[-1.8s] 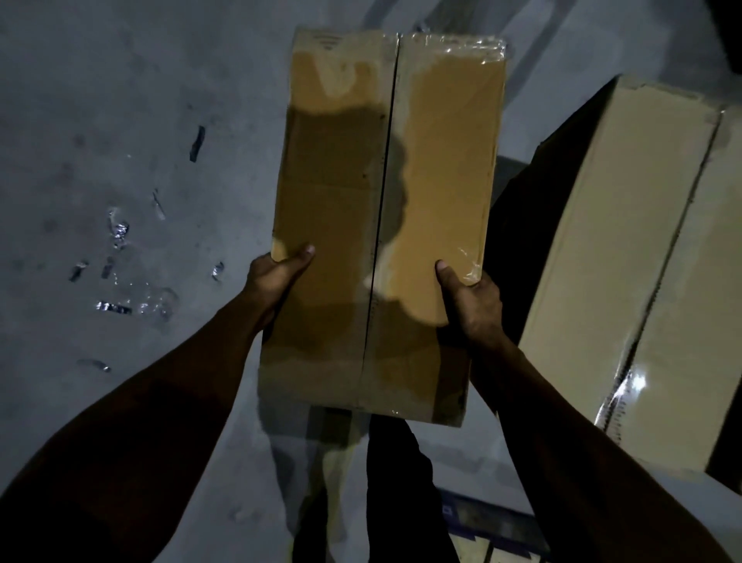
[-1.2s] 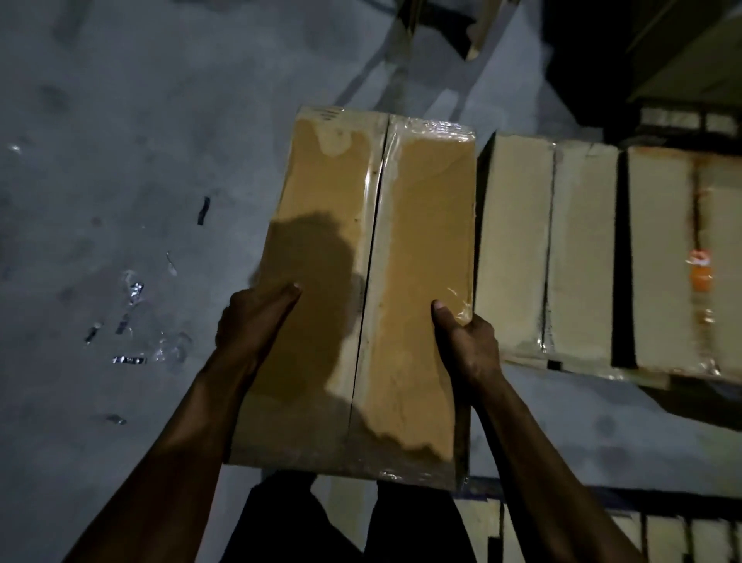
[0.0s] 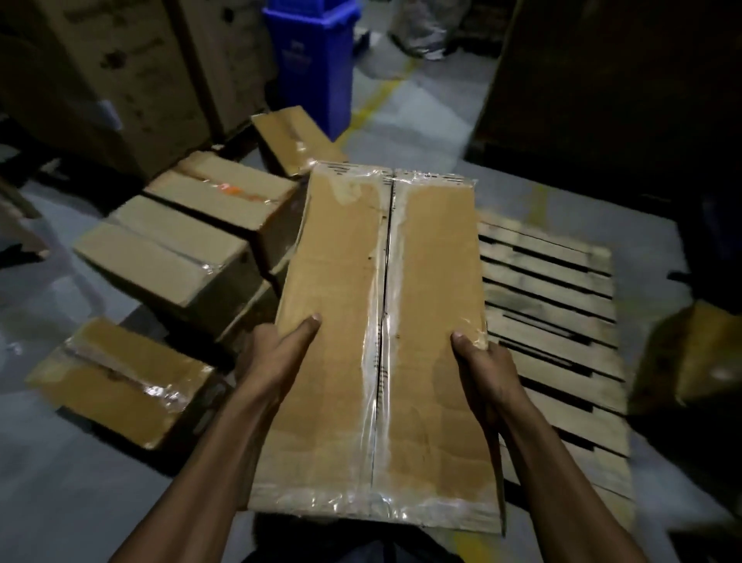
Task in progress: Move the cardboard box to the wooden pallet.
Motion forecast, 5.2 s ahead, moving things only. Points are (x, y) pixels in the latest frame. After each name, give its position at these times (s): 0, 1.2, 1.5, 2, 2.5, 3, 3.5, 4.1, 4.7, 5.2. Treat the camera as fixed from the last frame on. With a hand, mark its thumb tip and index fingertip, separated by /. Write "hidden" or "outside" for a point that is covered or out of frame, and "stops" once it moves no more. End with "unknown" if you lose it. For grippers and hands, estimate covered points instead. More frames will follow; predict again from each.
brown cardboard box with clear tape: (381, 339) (589, 243) (602, 238) (585, 264) (558, 272) (545, 276) (555, 261) (564, 268) stops
left hand: (316, 312)/(299, 338) (648, 126)/(612, 154) (669, 122)/(633, 152) (633, 177)/(614, 198) (584, 218)/(564, 236) (558, 242)/(548, 248) (559, 267)/(548, 270) (564, 280)/(551, 285) stops
right hand: (452, 331)/(452, 347) outside outside (700, 211)/(694, 218) (646, 236)/(635, 250) (618, 262)/(616, 269) (623, 290)/(620, 301) (633, 305)/(626, 314) stops

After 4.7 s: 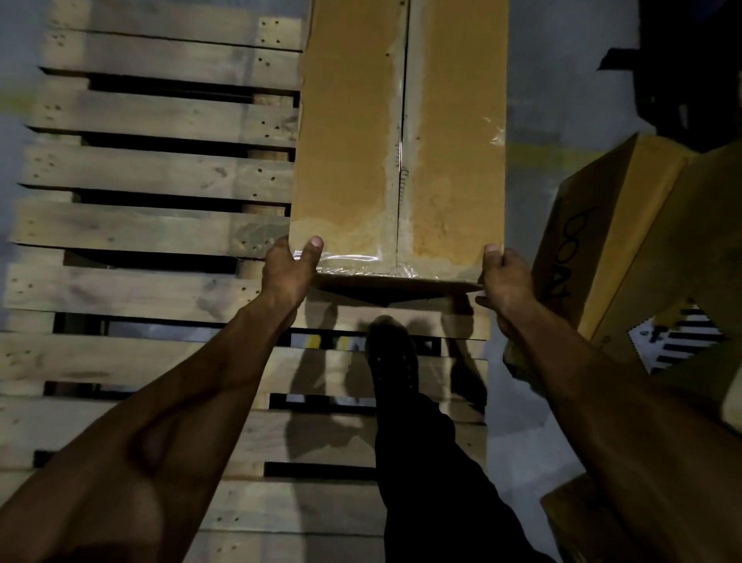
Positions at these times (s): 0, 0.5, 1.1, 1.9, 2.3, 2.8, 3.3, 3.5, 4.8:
brown cardboard box with clear tape: (402, 122) (404, 121) (404, 123) (404, 140) stops
left hand: (313, 233)/(309, 235) (311, 224)/(310, 226) (310, 227)/(301, 233) (188, 435)/(187, 410) unknown
right hand: (490, 241)/(483, 256) (494, 233)/(487, 250) (495, 237)/(487, 251) (441, 390)/(455, 353) unknown

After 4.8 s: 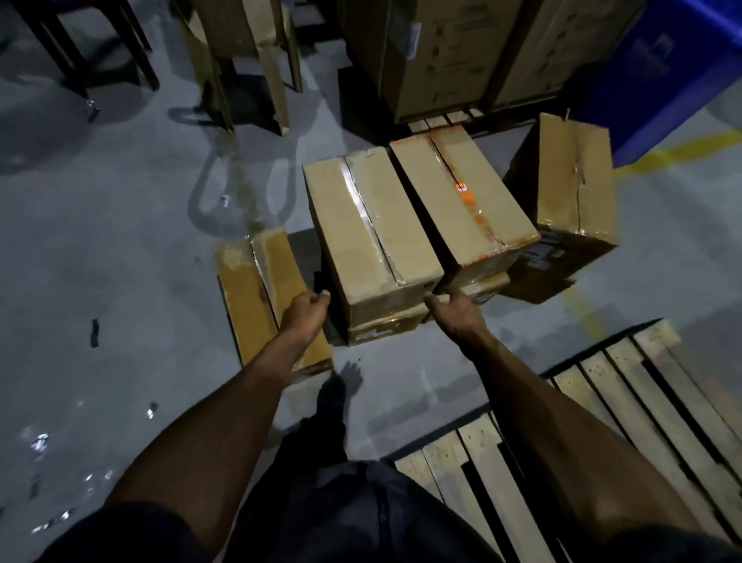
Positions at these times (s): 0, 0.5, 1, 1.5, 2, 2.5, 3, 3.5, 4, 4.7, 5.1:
pale beige cardboard box: (371, 230) (371, 230) (365, 232) (358, 244) (363, 254) (365, 251) (381, 280) (479, 400) outside outside outside
left hand: (325, 293)/(328, 308) (324, 210)/(328, 231) (336, 215)/(336, 230) (341, 236)/(327, 251) (346, 219)/(332, 245) (327, 212)/(308, 241) (311, 236)/(290, 253) (445, 366)/(405, 362) outside outside outside
right hand: (421, 289)/(438, 294) (416, 202)/(431, 215) (403, 199)/(418, 208) (396, 224)/(414, 225) (398, 220)/(419, 229) (404, 225)/(427, 238) (409, 293)/(440, 314) (546, 505)/(573, 535) outside outside outside

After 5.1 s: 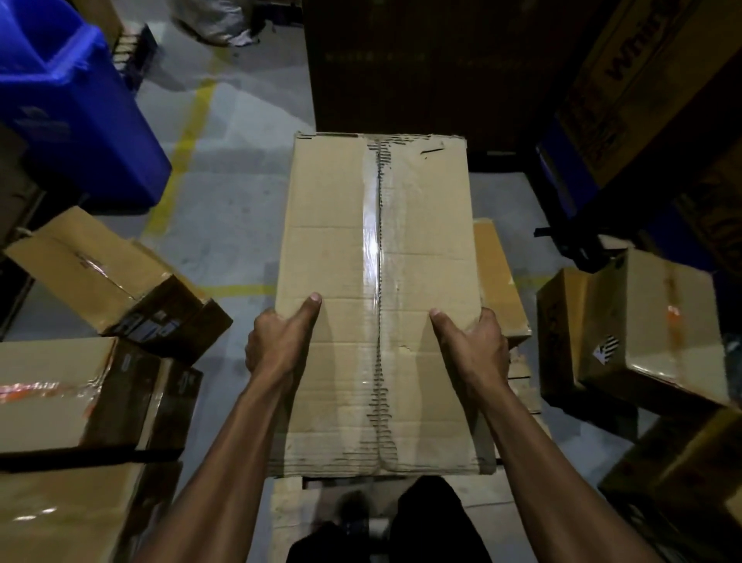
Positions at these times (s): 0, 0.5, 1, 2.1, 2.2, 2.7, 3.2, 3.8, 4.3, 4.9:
pale beige cardboard box: (380, 302) (387, 296) (391, 301) (388, 292) (387, 294) (385, 290) (387, 290) (392, 289) stops
left hand: (314, 289)/(296, 312) (359, 269)/(343, 288) (375, 276)/(359, 296) (373, 287)/(364, 296) (373, 288)/(363, 296) (371, 298)/(364, 301) (370, 299)/(366, 302) (378, 297)/(364, 301) (392, 328)/(369, 315) (389, 367)/(378, 363)
right hand: (438, 306)/(464, 313) (441, 273)/(458, 283) (432, 288)/(445, 290) (426, 296)/(440, 280) (426, 298)/(440, 281) (424, 300)/(439, 284) (425, 302)/(437, 289) (428, 310)/(435, 294) (432, 347)/(435, 317) (416, 365)/(417, 356)

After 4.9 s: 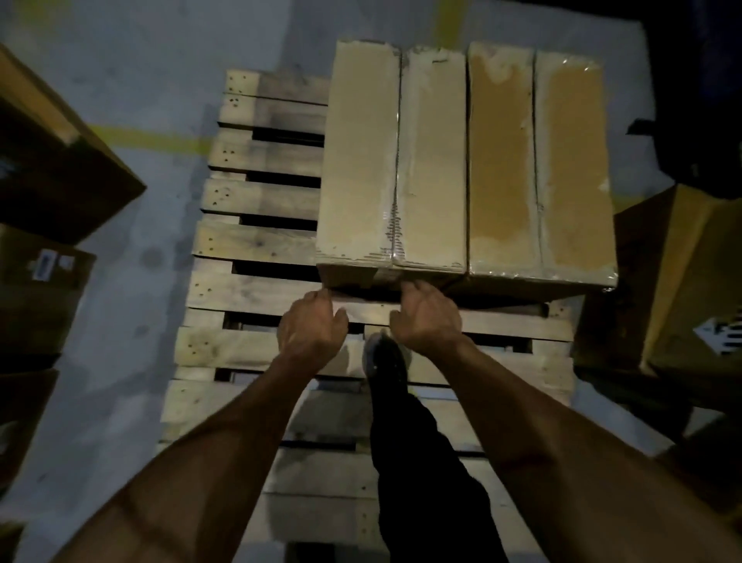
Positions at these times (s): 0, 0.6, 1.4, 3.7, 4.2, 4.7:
brown cardboard box with yellowish tape: (23, 430) (23, 430) (23, 430) outside outside outside
left hand: (342, 304)/(327, 293) outside unknown
right hand: (394, 310)/(401, 292) outside unknown

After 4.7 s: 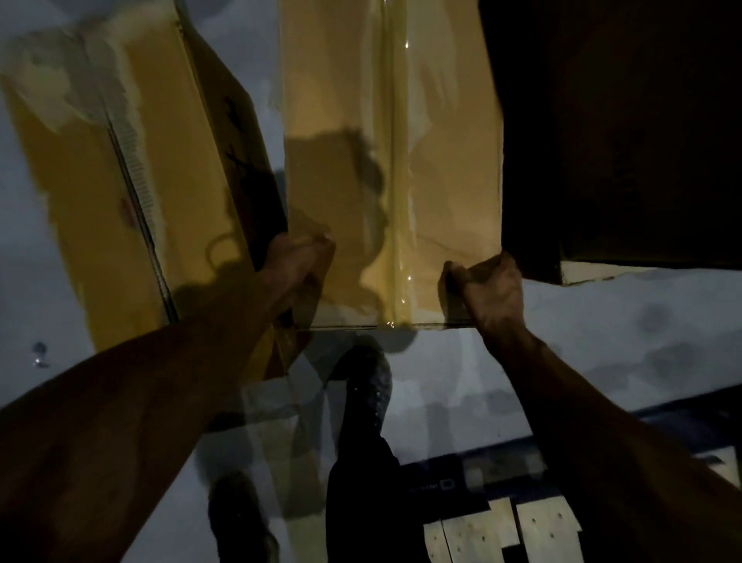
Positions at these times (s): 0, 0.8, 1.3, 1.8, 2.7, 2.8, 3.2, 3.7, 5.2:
brown cardboard box with yellowish tape: (394, 151) (389, 174) (338, 475) hidden hidden hidden hidden hidden outside
left hand: (328, 229)/(313, 238) (332, 228)/(318, 236) (279, 403)/(256, 362) unknown
right hand: (448, 260)/(490, 254) (473, 215)/(502, 263) (506, 444)/(537, 500) unknown

